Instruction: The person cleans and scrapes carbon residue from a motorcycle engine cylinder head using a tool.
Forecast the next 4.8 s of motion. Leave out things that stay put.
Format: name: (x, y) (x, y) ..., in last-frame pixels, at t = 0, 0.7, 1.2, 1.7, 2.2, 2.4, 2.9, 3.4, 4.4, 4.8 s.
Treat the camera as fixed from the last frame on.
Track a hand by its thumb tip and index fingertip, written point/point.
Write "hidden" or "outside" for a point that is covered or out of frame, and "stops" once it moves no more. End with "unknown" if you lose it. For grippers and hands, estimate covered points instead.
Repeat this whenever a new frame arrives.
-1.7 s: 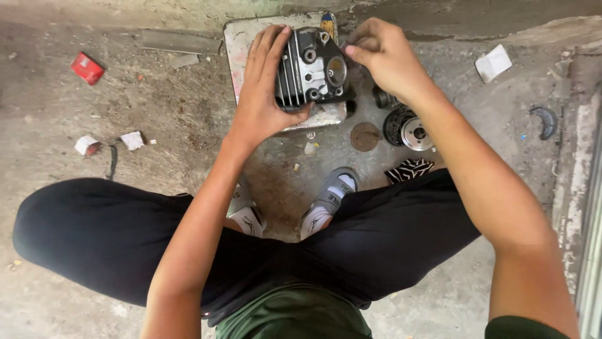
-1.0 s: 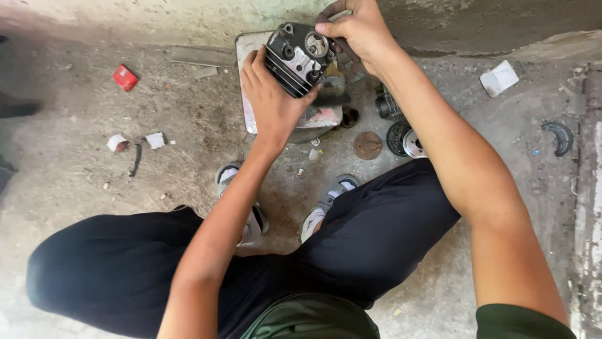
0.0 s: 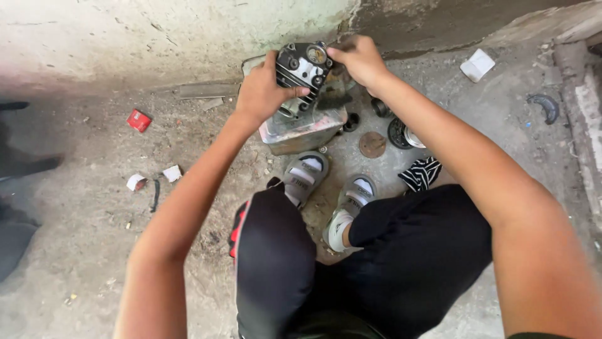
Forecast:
black finned cylinder head: (303, 75) (314, 68) (310, 87) (306, 115) (304, 125) (305, 120) (302, 87) (304, 91) (303, 88) (298, 82)
dark rolled sandpaper: (352, 66) (359, 75) (366, 93) (363, 118) (354, 125) (354, 119) (350, 86) (349, 91) (351, 87) (343, 73)
left hand: (309, 95)/(275, 55) (317, 91)/(283, 60) (308, 117)/(275, 101) (299, 141)/(270, 127) (297, 148)/(269, 134) (300, 145)/(271, 132) (301, 114)/(270, 105) (302, 117)/(272, 105) (314, 114)/(278, 59) (311, 104)/(271, 61)
right hand: (330, 50)/(332, 51) (338, 75)/(349, 53) (338, 99)/(349, 74) (335, 124)/(347, 94) (329, 133)/(339, 104) (329, 126)/(339, 99) (328, 93)/(336, 61) (329, 96)/(338, 68) (331, 93)/(337, 78) (330, 79)/(345, 52)

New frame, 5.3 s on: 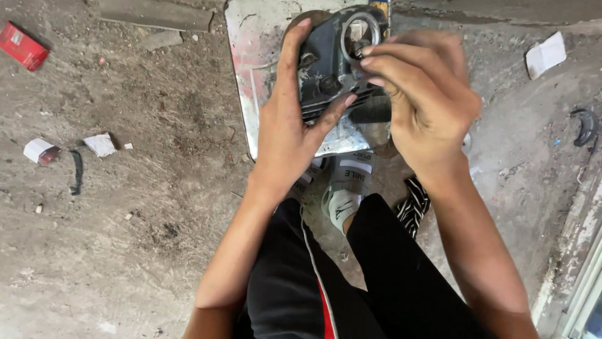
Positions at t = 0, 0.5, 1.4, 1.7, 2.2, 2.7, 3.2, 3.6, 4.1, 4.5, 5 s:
dark rolled sandpaper: (369, 72) (393, 62) (361, 84) (360, 85) (392, 69) (396, 73) (395, 71) (410, 63) (390, 73) (381, 79) (409, 55)
left hand: (354, 100)/(295, 32) (355, 104)/(295, 35) (354, 108)/(297, 39) (354, 106)/(295, 39) (343, 116)/(312, 61) (339, 121)/(324, 76) (336, 117)/(327, 76) (337, 116)/(327, 76) (349, 125)/(318, 75) (345, 118)/(321, 73) (344, 119)/(323, 74)
right hand: (364, 71)/(368, 58) (403, 58)/(403, 47) (361, 78)/(364, 72) (352, 86)/(359, 76) (384, 66)/(391, 61) (368, 78)/(378, 66) (385, 68)/(374, 69) (382, 64)/(381, 57) (369, 77)/(361, 76) (356, 84)/(346, 73) (392, 56)/(388, 43)

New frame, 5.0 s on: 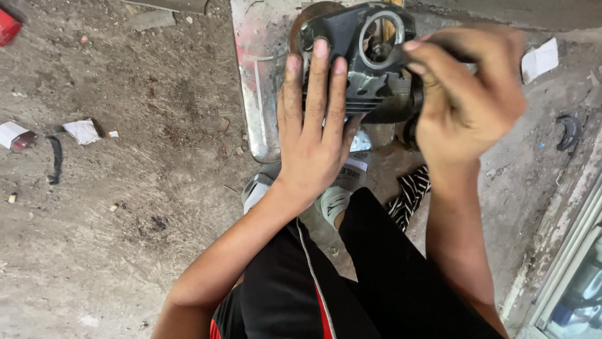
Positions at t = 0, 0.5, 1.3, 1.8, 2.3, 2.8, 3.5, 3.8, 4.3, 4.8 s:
dark rolled sandpaper: (433, 53) (431, 64) (449, 62) (450, 54) (419, 66) (438, 56) (448, 56) (449, 55) (466, 45) (425, 75)
left hand: (351, 114)/(336, 67) (353, 116)/(336, 68) (350, 114)/(334, 66) (350, 116)/(335, 67) (348, 117)/(333, 66) (349, 120)/(332, 64) (352, 124)/(334, 64) (351, 123)/(335, 65) (347, 126)/(336, 67) (352, 126)/(334, 63)
right hand: (413, 52)/(412, 39) (420, 62)/(408, 62) (432, 89)/(395, 55) (436, 70)/(393, 46) (426, 56)/(424, 55) (380, 89)/(381, 95) (388, 92)/(390, 96) (386, 80)/(383, 91) (430, 62)/(419, 63) (390, 110)/(384, 109)

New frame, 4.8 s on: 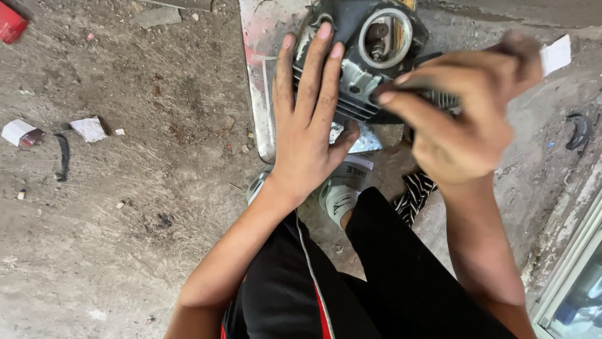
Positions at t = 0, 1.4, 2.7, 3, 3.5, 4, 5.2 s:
dark rolled sandpaper: (428, 70) (429, 80) (425, 73) (421, 74) (444, 65) (418, 73) (423, 57)
left hand: (352, 122)/(334, 58) (331, 139)/(336, 62) (334, 136)/(338, 55) (332, 135)/(338, 57) (337, 130)/(335, 62) (344, 127)/(339, 70) (346, 113)/(281, 35)
right hand: (391, 106)/(385, 105) (432, 78)/(461, 58) (402, 97)/(395, 88) (379, 99)/(382, 95) (421, 77)/(419, 68) (389, 83)/(390, 81) (419, 69)/(444, 53)

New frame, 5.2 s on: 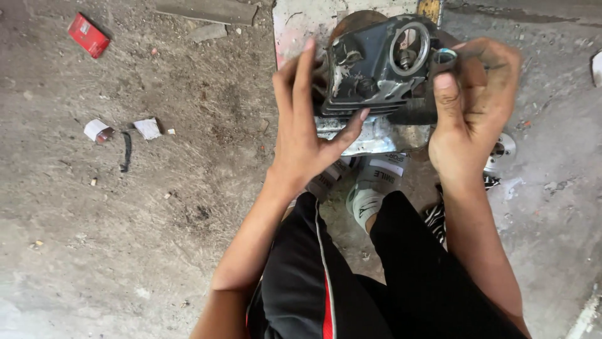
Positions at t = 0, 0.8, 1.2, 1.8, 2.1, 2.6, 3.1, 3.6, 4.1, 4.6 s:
black finned cylinder head: (376, 66) (389, 78) (379, 66) (371, 66) (373, 69) (375, 69) (375, 71) (370, 70) (371, 67) (371, 65)
dark rolled sandpaper: (444, 62) (450, 54) (447, 40) (407, 71) (440, 57) (415, 71) (423, 64) (433, 52) (444, 42) (412, 56)
left hand: (366, 114)/(309, 43) (393, 124)/(344, 71) (385, 112)/(326, 65) (382, 115)/(333, 37) (383, 116)/(316, 47) (387, 113)/(330, 51) (388, 113)/(329, 53) (384, 113)/(325, 53) stops
right hand: (439, 73)/(467, 58) (449, 65)/(471, 48) (444, 55)/(467, 35) (395, 73)/(401, 65) (417, 59)/(410, 55) (428, 53)/(428, 53) (440, 51)/(431, 52) (421, 49)/(410, 49) (437, 41)/(429, 42) (401, 54)/(402, 52)

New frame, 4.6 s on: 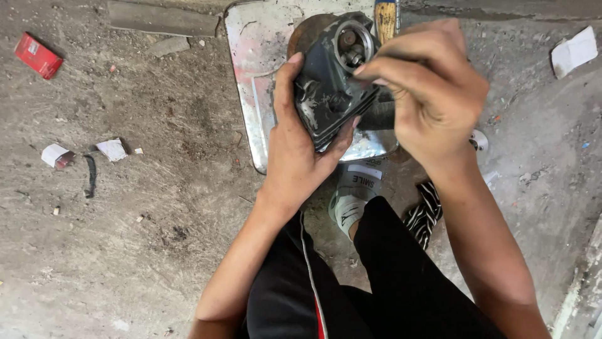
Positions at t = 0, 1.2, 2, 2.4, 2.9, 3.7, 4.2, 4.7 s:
dark rolled sandpaper: (374, 72) (401, 60) (407, 64) (400, 70) (410, 54) (419, 62) (397, 76) (419, 58)
right hand: (364, 70)/(364, 69) (398, 49)/(396, 50) (388, 66)/(390, 64) (380, 71)/(377, 71) (402, 53)/(387, 49) (390, 68)/(388, 54) (370, 83)/(360, 78) (389, 63)/(386, 48)

